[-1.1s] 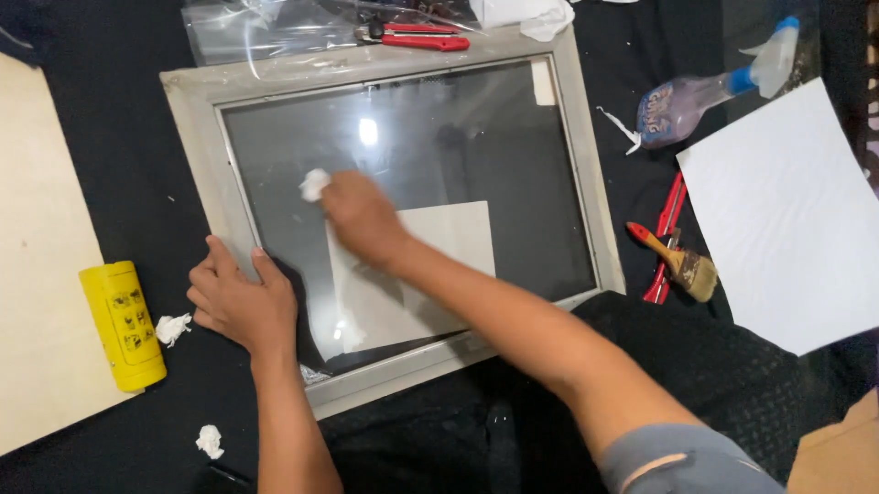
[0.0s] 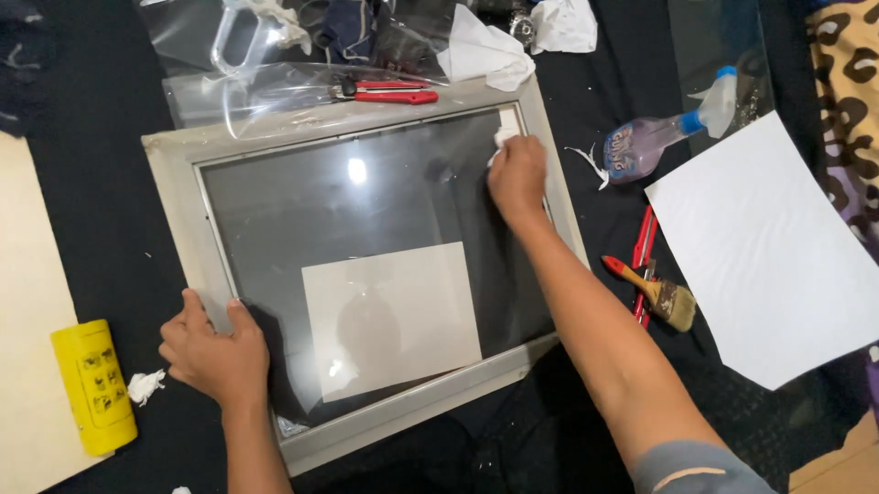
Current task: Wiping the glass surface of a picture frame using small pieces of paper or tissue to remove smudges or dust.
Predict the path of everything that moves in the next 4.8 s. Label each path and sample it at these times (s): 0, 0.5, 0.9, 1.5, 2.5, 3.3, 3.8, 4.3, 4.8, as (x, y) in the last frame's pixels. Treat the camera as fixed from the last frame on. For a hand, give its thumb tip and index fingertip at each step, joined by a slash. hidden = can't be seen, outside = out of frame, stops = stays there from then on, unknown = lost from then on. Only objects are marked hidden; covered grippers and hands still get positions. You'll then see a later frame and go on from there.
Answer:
crumpled white tissue wad: (504, 139) (297, 221) (469, 152) (469, 152) (469, 152) (503, 114) (344, 156) (380, 142) (310, 154)
right hand: (500, 158)/(496, 155) (317, 238)/(315, 234) (514, 140)/(512, 116) (529, 145)/(518, 123) (474, 181)/(481, 158) (504, 127)/(502, 123) (345, 181)/(339, 176) (389, 162)/(386, 161) (321, 179)/(309, 173)

